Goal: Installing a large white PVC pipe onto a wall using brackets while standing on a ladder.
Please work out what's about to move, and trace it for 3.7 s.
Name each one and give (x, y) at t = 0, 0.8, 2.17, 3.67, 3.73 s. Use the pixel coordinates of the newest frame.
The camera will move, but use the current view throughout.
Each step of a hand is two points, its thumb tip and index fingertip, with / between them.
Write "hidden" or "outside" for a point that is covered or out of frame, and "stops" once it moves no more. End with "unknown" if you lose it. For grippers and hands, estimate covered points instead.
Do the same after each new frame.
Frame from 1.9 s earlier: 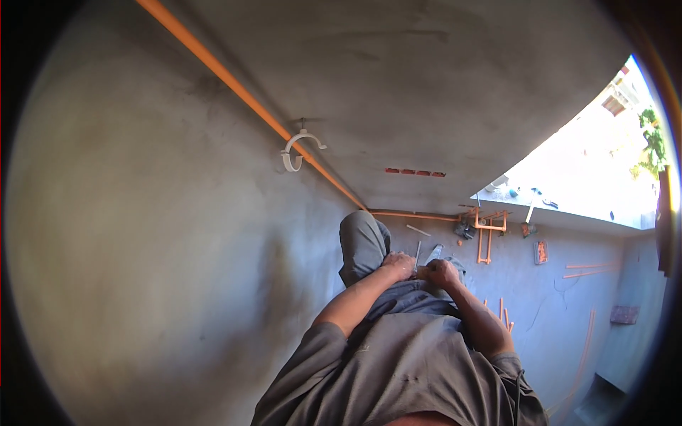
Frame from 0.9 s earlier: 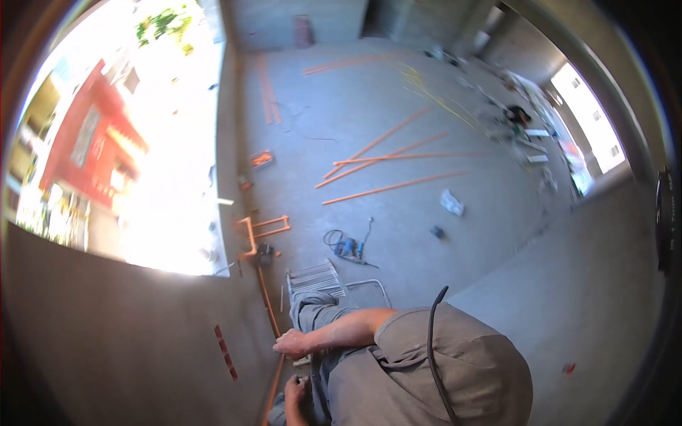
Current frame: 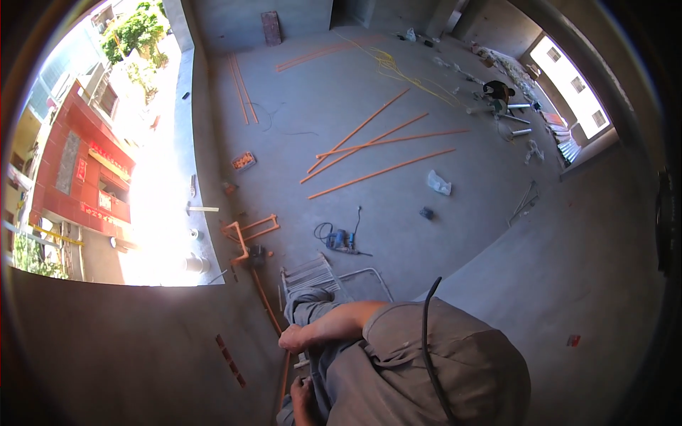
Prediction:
right hand: (294, 349)/(291, 347) (299, 347)/(296, 347) (299, 309)/(300, 305) (293, 317)/(298, 308) (293, 317)/(298, 308)

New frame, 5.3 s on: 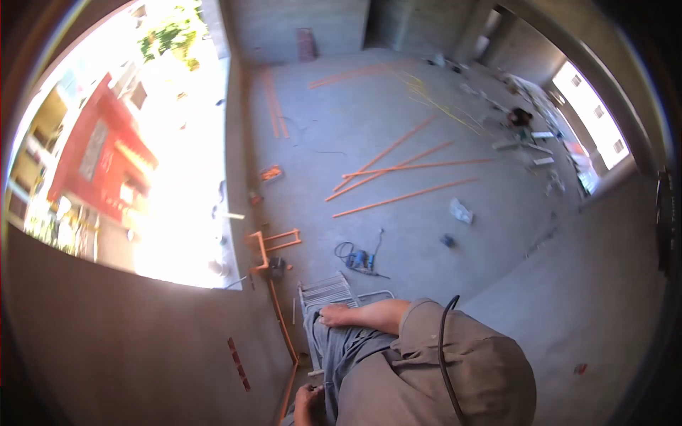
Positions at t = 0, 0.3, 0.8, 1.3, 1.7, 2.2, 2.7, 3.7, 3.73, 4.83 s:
right hand: (320, 321)/(326, 317) (329, 318)/(331, 315) (332, 312)/(334, 310) (330, 313)/(331, 311) (327, 311)/(326, 309) (324, 317)/(323, 315) (337, 299)/(339, 296) (336, 305)/(338, 301) stops

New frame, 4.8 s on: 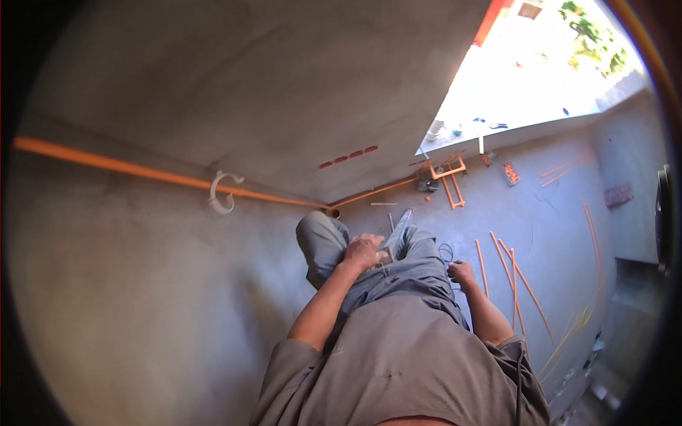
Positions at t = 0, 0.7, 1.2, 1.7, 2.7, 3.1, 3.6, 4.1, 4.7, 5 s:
left hand: (382, 255)/(378, 241) (297, 283)/(293, 280) (342, 246)/(327, 228) (340, 264)/(334, 252) (328, 264)/(325, 263) (315, 256)/(313, 256) (299, 263)/(288, 265) (342, 259)/(336, 253) (339, 258)/(336, 255) (331, 253)/(327, 249)
right hand: (448, 263)/(447, 265) (447, 196)/(426, 197) (405, 168)/(341, 176) (395, 177)/(329, 190) (359, 240)/(319, 215) (357, 235)/(323, 214) (380, 181)/(334, 198) (381, 184)/(339, 203) (373, 206)/(336, 217) (367, 209)/(333, 218)

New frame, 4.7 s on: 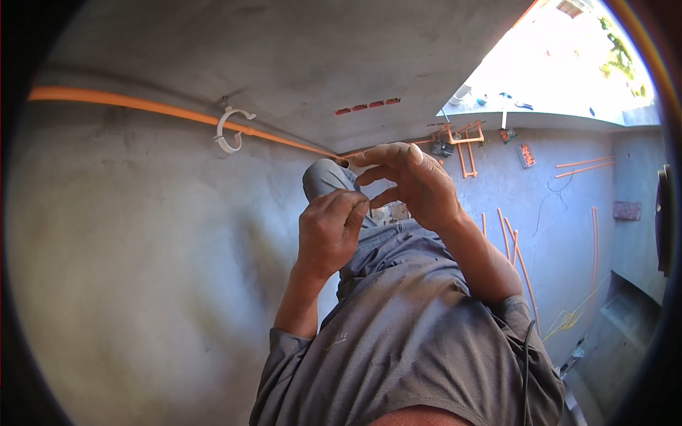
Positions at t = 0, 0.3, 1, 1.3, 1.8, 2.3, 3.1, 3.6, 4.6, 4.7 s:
left hand: (366, 203)/(361, 200) (355, 196)/(351, 192) (362, 196)/(357, 194) (376, 203)/(371, 195) (374, 197)/(375, 193) (378, 197)/(378, 195) (338, 185)/(334, 175) (343, 185)/(341, 175) (395, 185)/(393, 163) (404, 178)/(400, 148)
right hand: (418, 146)/(369, 154) (410, 149)/(365, 155) (429, 127)/(386, 136) (427, 139)/(384, 152) (432, 169)/(403, 177) (452, 186)/(428, 189) (485, 190)/(466, 189) (544, 214)/(531, 208) (627, 207)/(626, 214) (637, 209)/(632, 216)

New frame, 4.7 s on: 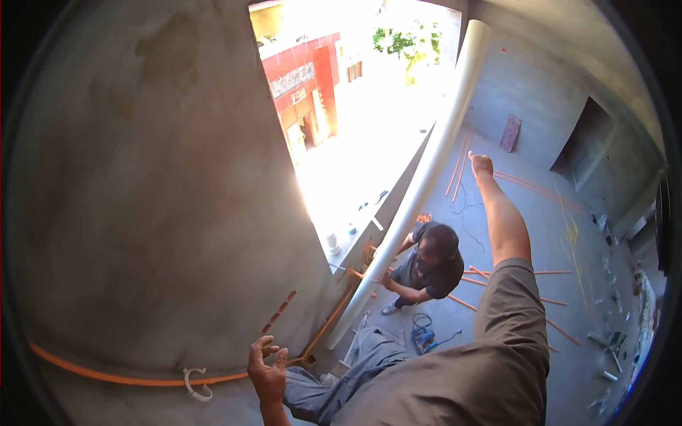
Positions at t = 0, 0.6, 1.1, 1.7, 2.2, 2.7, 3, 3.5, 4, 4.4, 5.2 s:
large white PVC pipe: (423, 181) (423, 181) (340, 168) (315, 151) (197, 235) (260, 365) (242, 353) (193, 384) (170, 365) (150, 361) (190, 408)
left hand: (286, 351)/(270, 339) (346, 241)/(310, 200) (378, 164)/(318, 120) (381, 160)/(212, 110) unknown
right hand: (468, 153)/(474, 160) (454, 109)/(440, 116) (371, 117)/(343, 122) (334, 92)/(317, 74) (128, 213)/(117, 189) (162, 136)/(144, 135) (177, 93)/(155, 99) unknown

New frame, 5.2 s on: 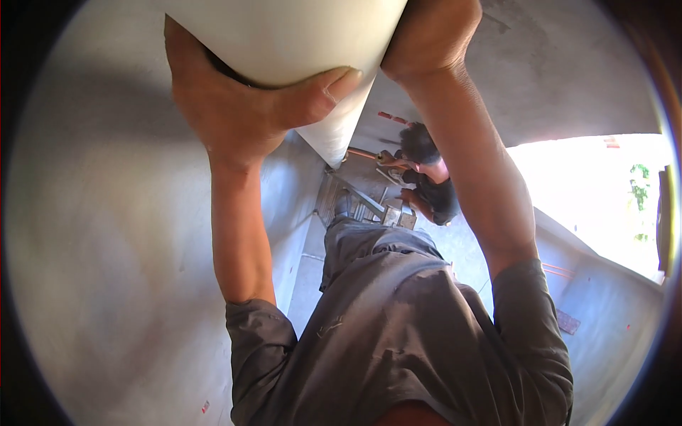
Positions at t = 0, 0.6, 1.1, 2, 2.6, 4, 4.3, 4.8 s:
large white PVC pipe: (304, 59) (297, 58) (291, 47) (144, 64) (186, 131) (213, 134) (239, 132) (285, 141)
left hand: (346, 67)/(265, 0) (331, 83)/(235, 0) unknown

